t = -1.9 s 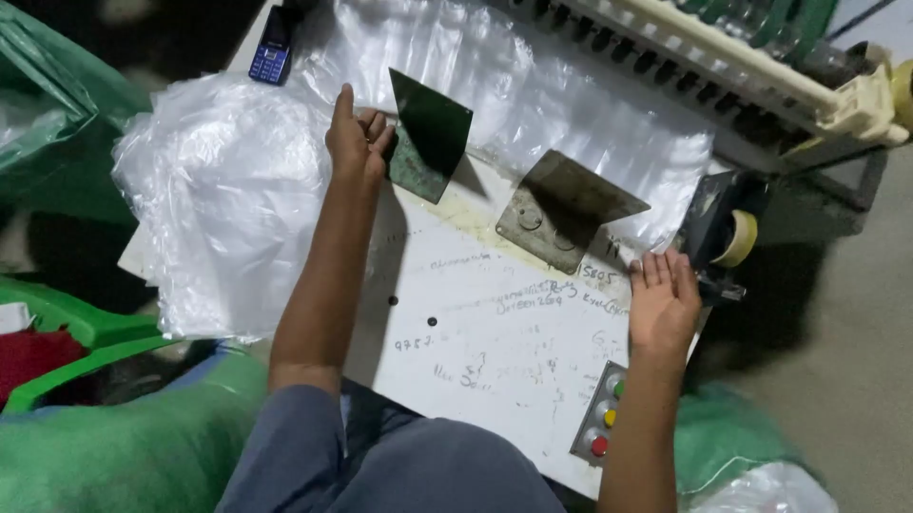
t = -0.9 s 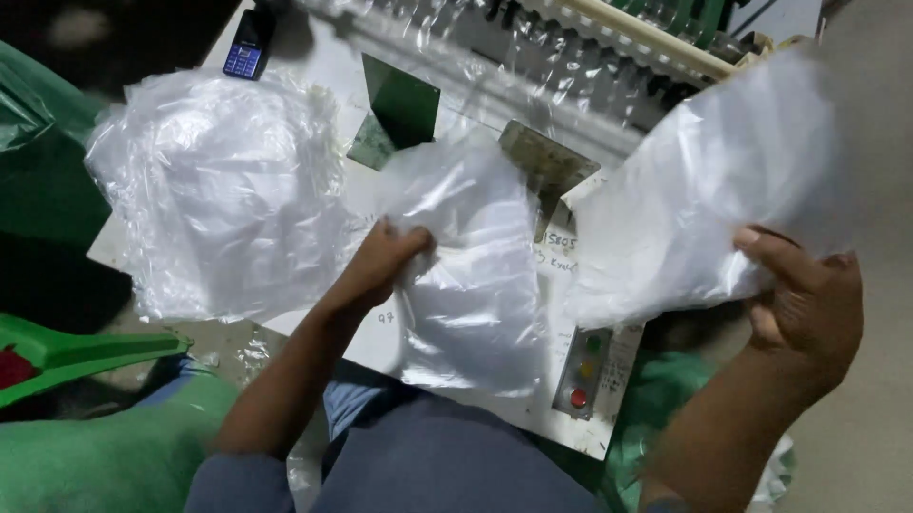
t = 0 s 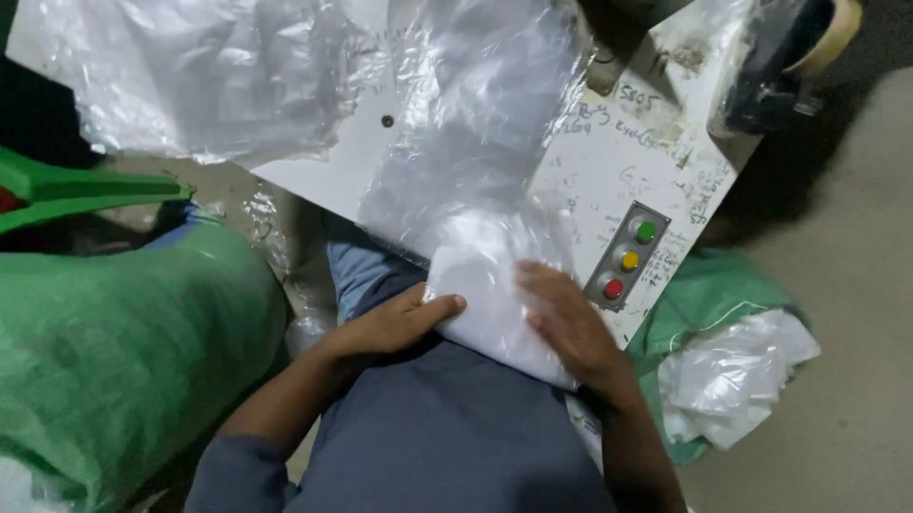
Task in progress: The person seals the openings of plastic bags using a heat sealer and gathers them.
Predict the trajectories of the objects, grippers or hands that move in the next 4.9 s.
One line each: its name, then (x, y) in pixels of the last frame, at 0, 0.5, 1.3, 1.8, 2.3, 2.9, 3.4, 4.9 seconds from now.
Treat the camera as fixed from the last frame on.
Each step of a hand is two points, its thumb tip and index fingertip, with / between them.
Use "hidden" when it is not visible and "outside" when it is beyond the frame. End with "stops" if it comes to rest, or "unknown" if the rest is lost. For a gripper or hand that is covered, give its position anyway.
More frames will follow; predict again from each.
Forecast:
stack of clear plastic bags: (499, 292) (519, 289) (538, 258) (602, 233) (584, 233) (463, 260) (491, 176) hidden
stack of clear plastic bags: (478, 114) (478, 114) (478, 114) (478, 114) (478, 114) (478, 114) (478, 114) (491, 262)
single clear plastic bag: hidden hidden hidden (206, 46) (257, 57) (404, 177) (478, 167) hidden
left hand: (463, 294)/(472, 330) (486, 265)/(465, 214) (539, 273)/(522, 202) (252, 100)/(220, 107) (310, 113)/(290, 130) (434, 184)/(447, 192) (545, 242)/(540, 231) (443, 296)/(411, 335)
right hand: (528, 320)/(517, 284) (543, 312)/(528, 283) (549, 309)/(577, 232) (583, 253)/(580, 232) (546, 272)/(556, 255) (475, 287)/(478, 267) (525, 280)/(511, 243) (576, 276)/(594, 235)

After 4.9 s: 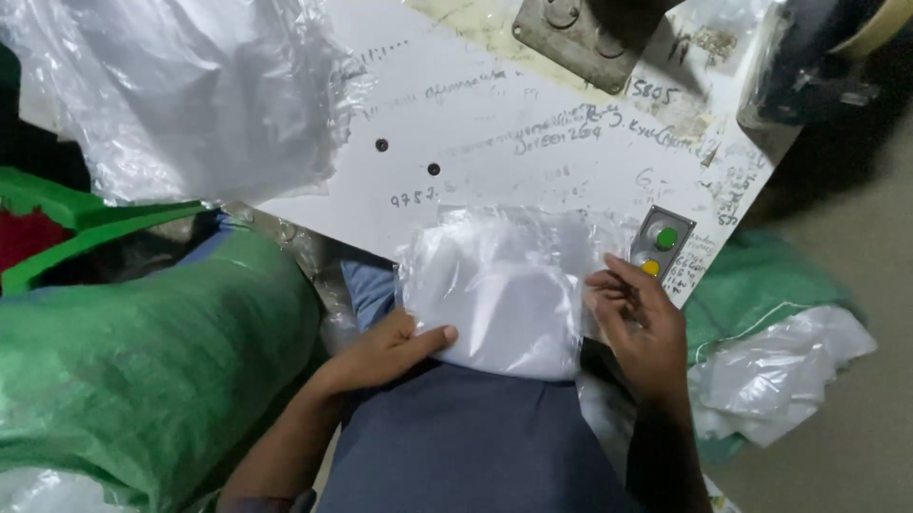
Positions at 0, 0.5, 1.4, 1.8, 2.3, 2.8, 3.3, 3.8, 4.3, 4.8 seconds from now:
stack of clear plastic bags: hidden (528, 245) (548, 266) (498, 221) (486, 166) (500, 254) (547, 254) (552, 246) (486, 297) (570, 245)
stack of clear plastic bags: (496, 296) (507, 305) (689, 205) (527, 160) (493, 149) (509, 229) (557, 238) (560, 233) (490, 283) (581, 234)
single clear plastic bag: hidden (528, 245) (548, 266) (490, 213) (483, 166) (501, 257) (539, 256) (544, 248) (486, 297) (565, 249)
single clear plastic bag: hidden hidden hidden hidden hidden hidden (186, 67) (243, 114) (350, 178) (452, 211)
left hand: (450, 328)/(419, 368) (461, 317)/(452, 285) (501, 270)/(490, 248) (470, 215)/(458, 197) (494, 203)/(476, 145) (470, 257)/(395, 150) (277, 162)/(267, 157) (187, 123)/(220, 130) (432, 220)/(415, 212) (446, 203)/(454, 214)
right hand: (590, 301)/(610, 257) (586, 333)/(516, 272) (659, 251)/(692, 238) (545, 232)/(557, 209) (533, 148)/(559, 101) (518, 257)/(551, 228) (493, 259)/(532, 217) (579, 262)/(597, 249) (544, 255)/(570, 236) (528, 280)/(546, 259)

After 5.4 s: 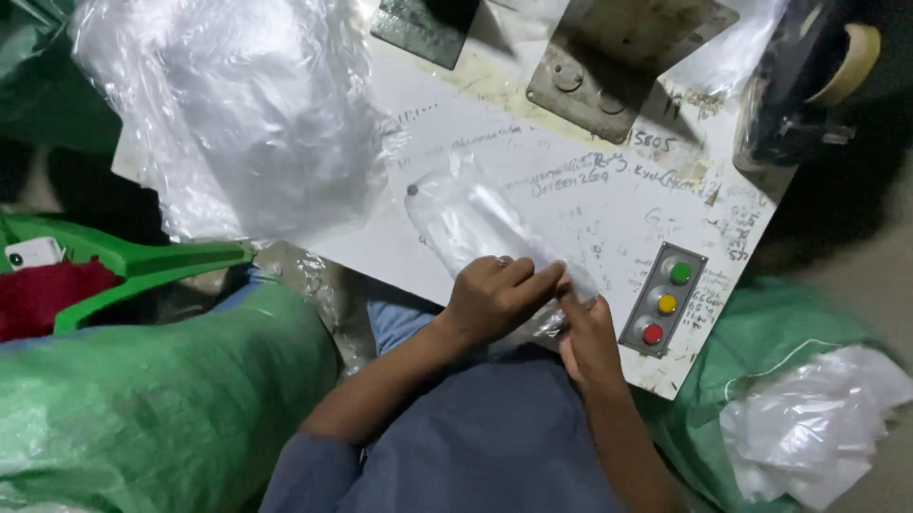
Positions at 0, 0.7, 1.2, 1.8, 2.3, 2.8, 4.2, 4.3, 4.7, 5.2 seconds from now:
stack of clear plastic bags: (492, 242) (551, 228) (545, 201) (525, 280) (528, 298) (529, 290) (585, 303) (564, 292) (556, 308) (891, 431)
stack of clear plastic bags: (496, 239) (553, 224) (549, 198) (525, 280) (528, 298) (529, 290) (585, 303) (564, 292) (556, 308) (891, 431)
single clear plastic bag: (492, 242) (562, 234) (545, 201) (525, 280) (527, 298) (529, 290) (585, 303) (564, 291) (556, 308) (894, 431)
left hand: (556, 277)/(561, 266) (603, 284)/(613, 257) (551, 247)/(534, 196) (520, 236)/(515, 223) (531, 248)/(536, 227) (539, 244)/(525, 232) (580, 263)/(558, 261) (570, 250)/(546, 226) (538, 276)/(544, 258) (518, 220)/(520, 210)
right hand: (561, 288)/(552, 275) (620, 253)/(618, 225) (601, 193)/(624, 156) (546, 245)/(603, 180) (549, 262)/(554, 232) (563, 243)/(569, 212) (598, 261)/(611, 300) (578, 254)/(587, 281) (568, 287)/(584, 270) (810, 410)/(854, 419)

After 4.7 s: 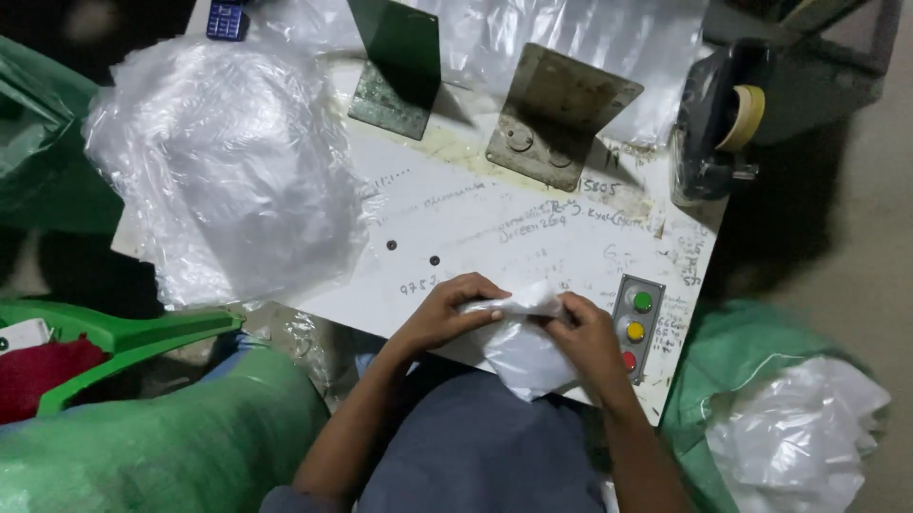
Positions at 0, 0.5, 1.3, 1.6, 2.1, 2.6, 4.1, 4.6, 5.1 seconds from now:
stack of clear plastic bags: (525, 342) (860, 426) hidden hidden hidden hidden hidden hidden hidden
stack of clear plastic bags: (525, 342) (860, 426) hidden hidden hidden hidden hidden hidden hidden
single clear plastic bag: (525, 342) (860, 426) hidden hidden hidden hidden hidden hidden hidden
stack of clear plastic bags: (621, 43) (621, 43) (621, 43) (621, 43) (621, 43) (621, 43) (621, 43) (784, 3) (679, 155)
stack of clear plastic bags: (314, 26) (314, 26) (314, 26) (314, 26) (314, 26) (314, 26) (314, 26) outside (458, 226)
left hand: (503, 315)/(507, 298) (480, 266)/(481, 257) (482, 261)/(483, 255) (488, 263)/(486, 255) (485, 259)/(484, 251) (490, 255)/(487, 248) outside outside (441, 185)/(386, 153)
right hand: (534, 322)/(547, 305) (786, 416)/(826, 419) (502, 258)/(517, 232) (500, 259)/(515, 231) (498, 255)/(512, 229) (499, 253)/(514, 226) (659, 60)/(656, 77) (781, 42)/(829, 10) (777, 153)/(872, 154)

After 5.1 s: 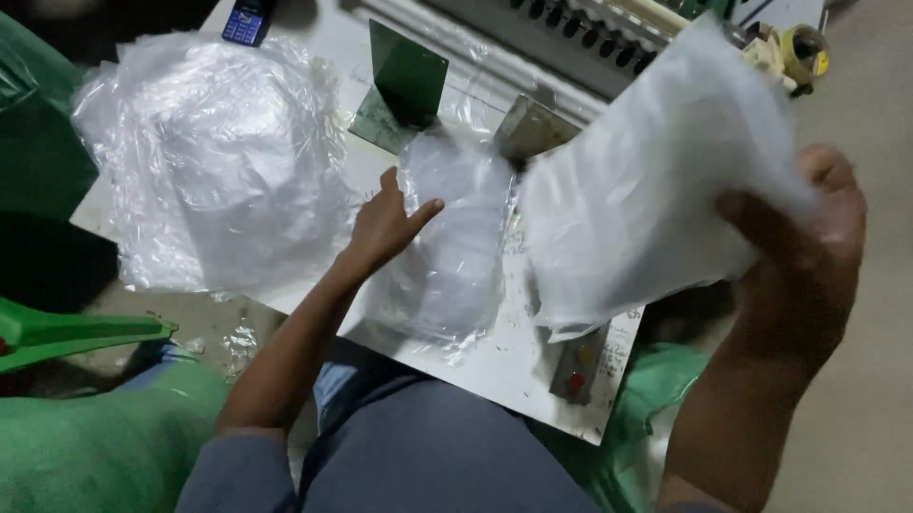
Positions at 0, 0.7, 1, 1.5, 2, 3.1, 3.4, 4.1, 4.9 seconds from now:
stack of clear plastic bags: (656, 192) (475, 366) (471, 397) (545, 288) (490, 317) (454, 341) (483, 326) (452, 297) (480, 316)
stack of clear plastic bags: (449, 242) (448, 215) stops
single clear plastic bag: hidden hidden hidden hidden hidden (388, 275) (399, 277) (449, 294) (480, 316)
left hand: (442, 203)/(392, 168) (436, 416)/(410, 439) (438, 402)/(435, 380) (489, 350)/(461, 296) (481, 334)/(459, 274) (444, 327)/(438, 327) (436, 299)/(436, 307) (524, 363)/(525, 352) (394, 217)/(371, 213)
right hand: (721, 203)/(781, 212) (506, 382)/(496, 355) (487, 387)/(455, 383) (549, 342)/(554, 315) (489, 352)/(493, 333) (446, 369)/(459, 343) (467, 351)/(481, 326) (505, 367)/(492, 358) (548, 289)/(562, 278)

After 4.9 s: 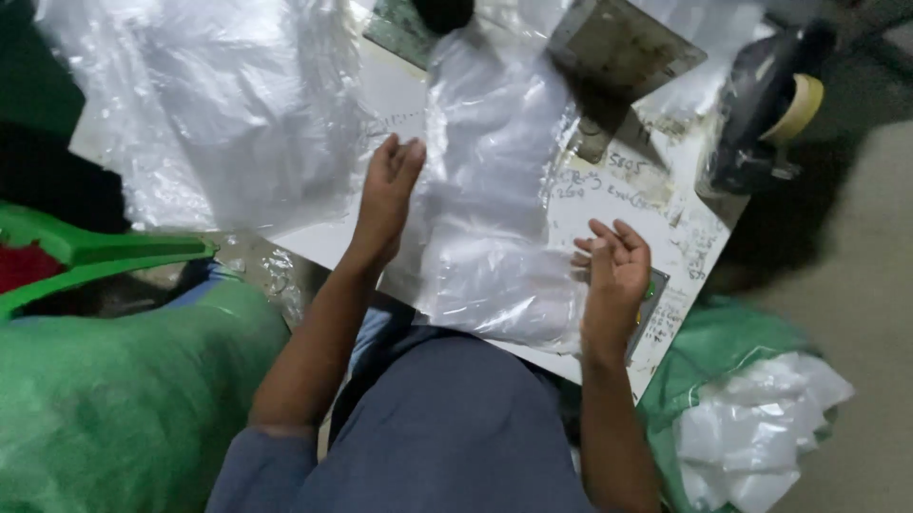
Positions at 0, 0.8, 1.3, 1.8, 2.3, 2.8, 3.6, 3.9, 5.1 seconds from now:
stack of clear plastic bags: (506, 292) (506, 292) (506, 292) (506, 292) (535, 288) (495, 266) (493, 291) (492, 303) (533, 307)
stack of clear plastic bags: (492, 143) (488, 314) (498, 364) (501, 265) (668, 242) (497, 253) (498, 280) (496, 294) (542, 299)
single clear plastic bag: (506, 292) (506, 292) (506, 292) (506, 292) (535, 288) (492, 263) (493, 291) (492, 303) (527, 309)
left hand: (417, 147)/(392, 138) (442, 350)/(438, 372) (453, 358)/(445, 326) (489, 282)/(464, 242) (493, 286)/(486, 284) (494, 268)/(498, 228) (457, 286)/(390, 214) (469, 288)/(428, 232) (300, 200)/(278, 192)
right hand: (601, 240)/(620, 225) (577, 331)/(583, 286) (597, 339)/(491, 307) (515, 317)/(545, 286) (658, 287)/(694, 273) (537, 267)/(580, 224) (534, 290)/(563, 263) (510, 298)/(544, 279) (509, 334)/(520, 306)

